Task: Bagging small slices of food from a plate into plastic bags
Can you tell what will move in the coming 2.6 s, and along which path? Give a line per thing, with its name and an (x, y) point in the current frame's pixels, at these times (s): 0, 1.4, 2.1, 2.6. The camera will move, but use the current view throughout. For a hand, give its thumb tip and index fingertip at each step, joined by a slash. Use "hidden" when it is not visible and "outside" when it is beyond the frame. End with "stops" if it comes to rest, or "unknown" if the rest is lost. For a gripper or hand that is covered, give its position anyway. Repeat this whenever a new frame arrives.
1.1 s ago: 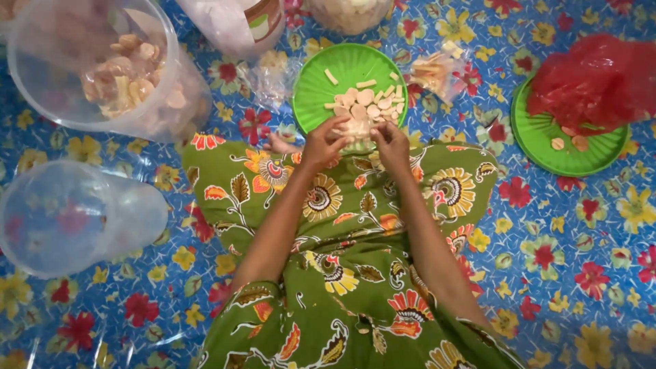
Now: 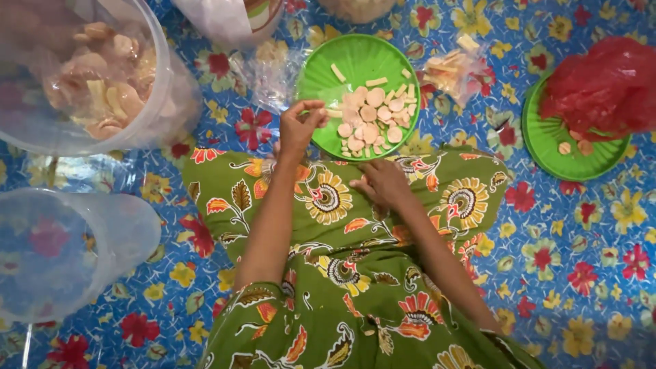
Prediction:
small clear plastic bag: (336, 106) (319, 91) (339, 111) (355, 122)
pale yellow food slice: hidden hidden (363, 114) (375, 122)
left hand: (323, 111)/(321, 102) (304, 97)/(300, 90) (326, 109)/(324, 99) (337, 117)/(339, 104)
right hand: (353, 183)/(358, 168) (347, 112)/(346, 106) (365, 124)/(371, 112) (379, 129)/(380, 122)

